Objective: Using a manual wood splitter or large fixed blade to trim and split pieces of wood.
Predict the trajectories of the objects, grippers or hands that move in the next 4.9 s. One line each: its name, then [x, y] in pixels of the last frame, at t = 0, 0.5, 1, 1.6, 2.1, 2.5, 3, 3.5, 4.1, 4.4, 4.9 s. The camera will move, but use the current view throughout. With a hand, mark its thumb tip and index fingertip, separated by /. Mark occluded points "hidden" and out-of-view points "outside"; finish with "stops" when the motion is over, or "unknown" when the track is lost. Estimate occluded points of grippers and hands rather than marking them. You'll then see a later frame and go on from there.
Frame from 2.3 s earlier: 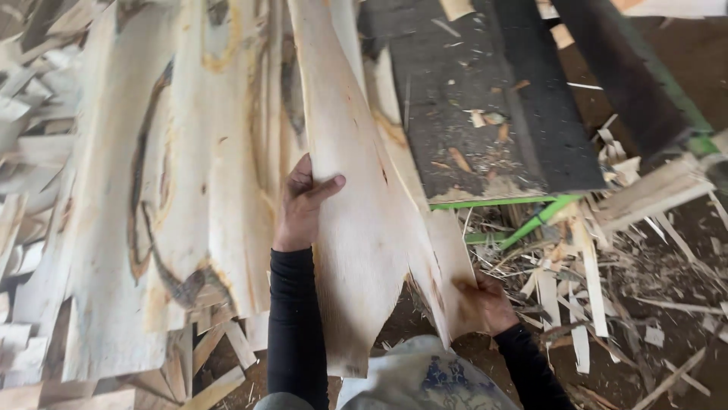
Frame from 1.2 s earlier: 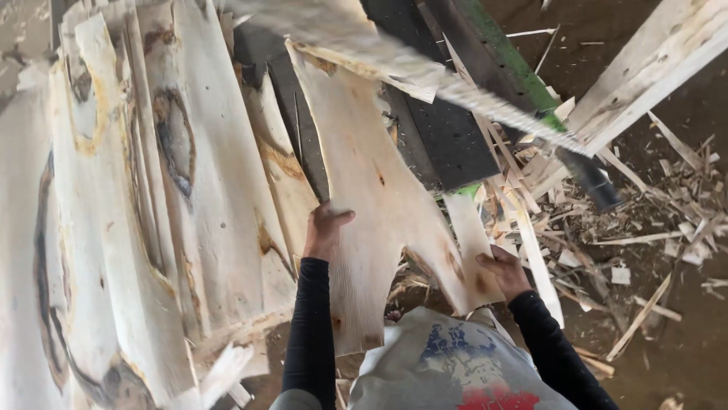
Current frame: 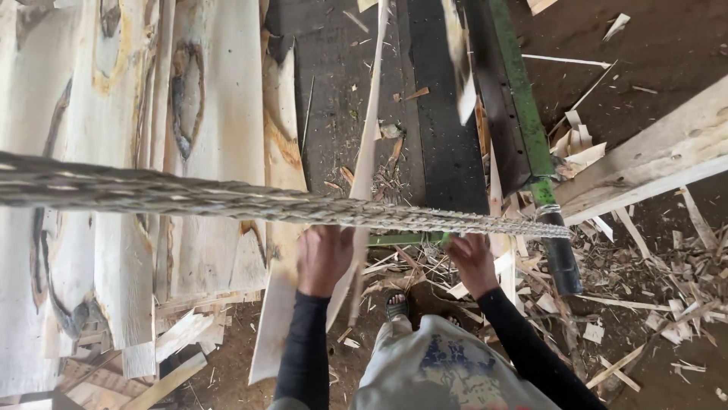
green blade lever with black handle: [518, 102] [518, 102] [518, 102] [518, 102] [518, 102] [518, 102] [518, 102] [518, 102] [520, 109] [507, 113] [503, 116]
pale veneer sheet with brown streak: [366, 165] [399, 168] [393, 158] [409, 162] [347, 177] [388, 111] [416, 133] [430, 142] [434, 104] stops
ragged veneer flap with hole: [460, 68] [436, 55] [457, 106] hidden hidden hidden hidden hidden hidden hidden hidden
left hand: [351, 229]/[341, 222] [349, 320]/[345, 301] [343, 319]/[340, 303] [366, 317]/[362, 303] [343, 249]/[334, 254] [435, 157]/[402, 128] [442, 202]/[438, 191] [416, 223]/[411, 212] [414, 206]/[410, 202] [412, 181]/[409, 176] [414, 181]/[408, 175]
right hand: [447, 246]/[468, 217] [434, 112]/[480, 86] [424, 106]/[424, 109] [400, 188]/[409, 192] [433, 308]/[436, 305] [416, 286]/[415, 258] [436, 283]/[433, 273] [535, 265]/[500, 268] [536, 255]/[545, 234] [531, 254]/[546, 224] [526, 251]/[536, 236]

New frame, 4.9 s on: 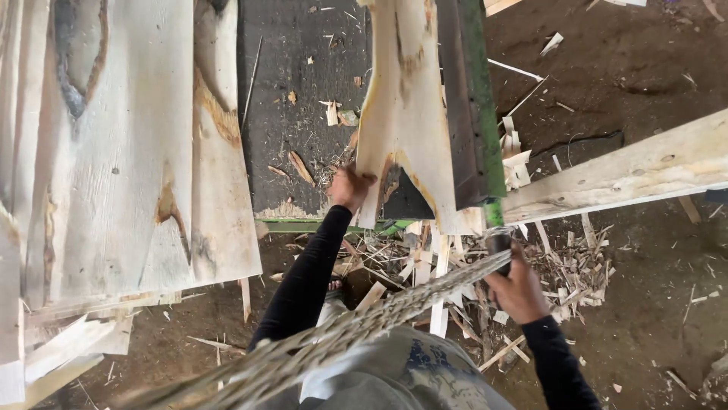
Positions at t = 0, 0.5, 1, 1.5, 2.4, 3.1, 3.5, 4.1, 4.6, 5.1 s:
green blade lever with black handle: [479, 125] [489, 119] [474, 130] [491, 126] [511, 148] [511, 148] [511, 148] [511, 148] [519, 155] [512, 146]
pale veneer sheet with brown streak: [404, 91] [402, 99] [387, 98] [377, 123] [388, 149] [317, 129] [310, 151] [317, 174] [307, 172] [298, 165]
left hand: [371, 176]/[364, 167] [373, 170]/[360, 167] [361, 185]/[357, 179] [338, 247]/[337, 239] [393, 273]/[388, 241] [300, 220]/[298, 197] [257, 238]/[258, 199] [198, 293]/[205, 255] [271, 274]/[296, 272] [253, 243]/[261, 237]
right hand: [484, 264]/[492, 247] [502, 254]/[511, 244] [482, 269]/[493, 248] [516, 268]/[491, 251] [406, 272]/[416, 274] [371, 267]/[385, 233] [345, 303]/[349, 269] [409, 286]/[400, 273] [561, 277]/[515, 274] [505, 269]/[505, 242]

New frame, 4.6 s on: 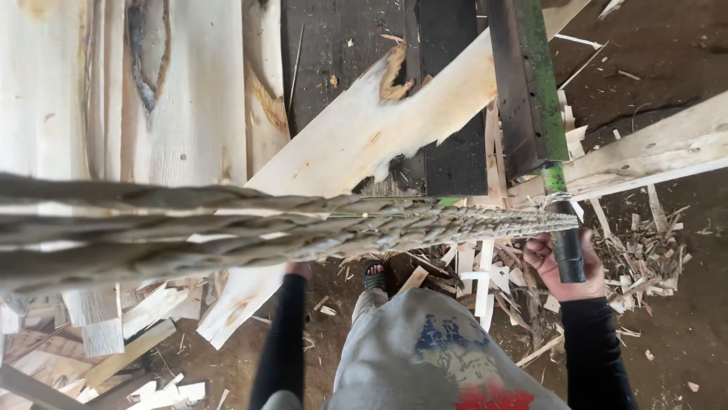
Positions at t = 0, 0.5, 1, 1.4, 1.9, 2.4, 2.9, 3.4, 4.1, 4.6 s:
green blade lever with black handle: [538, 100] [532, 91] [534, 85] [526, 81] [506, 106] [546, 72] [511, 110] [524, 102] [536, 87] [536, 87]
pale veneer sheet with brown streak: [341, 148] [334, 142] [304, 125] [292, 76] [330, 115] [329, 120] [304, 120] [332, 88] [369, 95] [379, 136]
left hand: [308, 241]/[331, 241] [293, 213]/[300, 208] [291, 169]/[299, 167] [328, 112]/[333, 108] [336, 132]/[335, 134] [330, 135]/[335, 136] [313, 134]/[317, 133] [323, 109]/[326, 115] [403, 183]/[394, 182] [393, 222]/[395, 221]
right hand: [592, 239]/[544, 239] [531, 228]/[532, 205] [524, 228]/[528, 205] [525, 229]/[529, 215] [515, 243]/[523, 220] [562, 223]/[563, 209] [515, 244]/[522, 224] [528, 237]/[540, 230] [485, 213]/[498, 192] [482, 215]/[482, 199]

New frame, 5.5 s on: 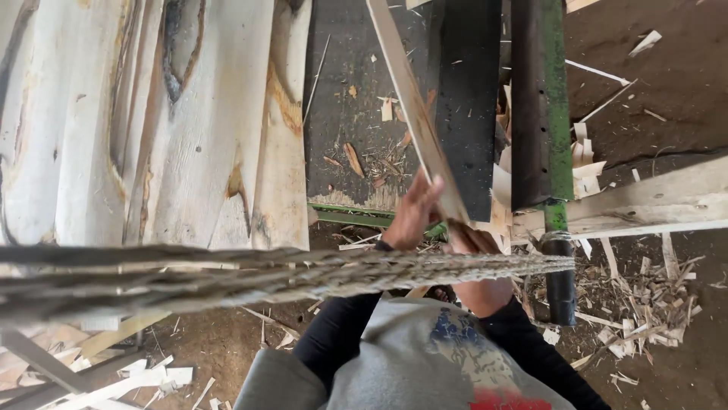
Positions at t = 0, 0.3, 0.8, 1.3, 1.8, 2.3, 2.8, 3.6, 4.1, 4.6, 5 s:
green blade lever with black handle: [551, 125] [551, 125] [551, 125] [552, 126] [547, 127] [538, 133] [534, 138] [536, 138] [513, 145] [525, 136] [521, 141]
pale veneer sheet with brown streak: [415, 120] [418, 133] [459, 136] [473, 139] [476, 124] [480, 113] [478, 114] [476, 120] [468, 113] [404, 145] [388, 154]
left hand: [442, 187]/[428, 154] [406, 193]/[408, 190] [427, 201]/[426, 196] [434, 202]/[424, 173] [458, 171]/[448, 139] [455, 143]/[457, 118] [455, 143]/[456, 117] [454, 145]/[454, 120] [454, 147]/[444, 118] [346, 168]/[345, 176] [357, 174]/[367, 179]
right hand: [447, 246]/[448, 219] [443, 264]/[431, 254] [520, 267]/[515, 254] [537, 276]/[543, 254] [534, 274]/[544, 246] [535, 284]/[550, 238] [530, 274]/[545, 234] [530, 276]/[547, 250] [501, 273]/[516, 252] [506, 269]/[531, 236] [510, 274]/[526, 248]

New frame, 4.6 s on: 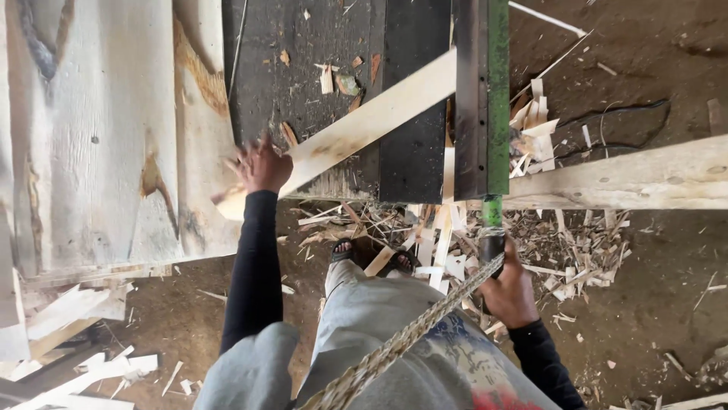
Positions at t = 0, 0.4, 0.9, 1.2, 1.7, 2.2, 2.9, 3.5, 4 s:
green blade lever with black handle: [489, 120] [486, 124] [518, 110] [465, 126] [493, 110] [493, 118] [477, 131] [477, 126] [469, 99]
pale veneer sheet with brown streak: [358, 128] [342, 139] [310, 112] [308, 109] [311, 101] [313, 151] [320, 122] [268, 112] [234, 113]
left hand: [295, 157]/[296, 164] [309, 163]/[321, 166] [288, 122]/[287, 116] [290, 119]/[289, 116] [293, 103]/[288, 88] [339, 128]/[343, 121] [371, 107]/[375, 102] [304, 83]/[307, 74] [371, 143]/[357, 126]
right hand: [470, 268]/[495, 231] [474, 271]/[490, 242] [502, 280]/[520, 253] [456, 266]/[474, 246] [482, 272]/[490, 250] [481, 269]/[493, 243] [473, 266]/[483, 252] [465, 261]/[480, 250] [475, 250]/[455, 232]

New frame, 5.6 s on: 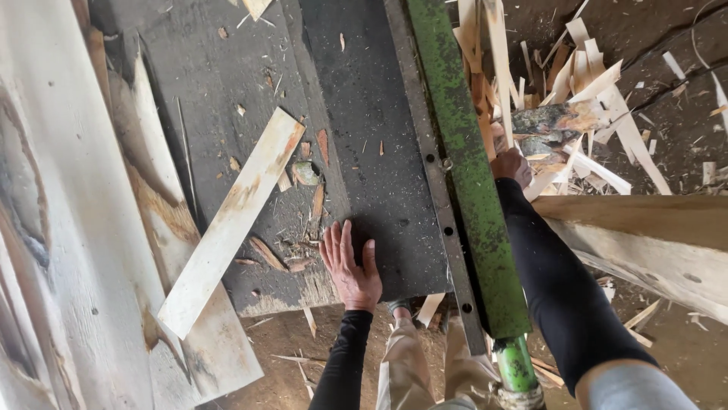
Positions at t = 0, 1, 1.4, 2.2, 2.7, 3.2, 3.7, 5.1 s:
green blade lever with black handle: [464, 182] [464, 182] [464, 182] [464, 182] [464, 182] [464, 182] [464, 182] [517, 226]
curved veneer piece with notched tip: [498, 80] [289, 93] [195, 88] stops
broad veneer piece with orange spots: hidden hidden hidden [653, 50] outside [126, 357] [291, 232] [433, 130]
left hand: [369, 240]/[344, 221] [371, 241]/[346, 222] [371, 237]/[346, 217] [374, 250]/[352, 230] [358, 296]/[329, 257] [308, 409]/[329, 354] [319, 293]/[320, 285] [426, 183]/[418, 172]
right hand: [497, 155]/[503, 160] [559, 131]/[546, 85] [520, 190]/[526, 178] [617, 149]/[689, 130] outside outside/[313, 379] [546, 392]/[580, 327] outside

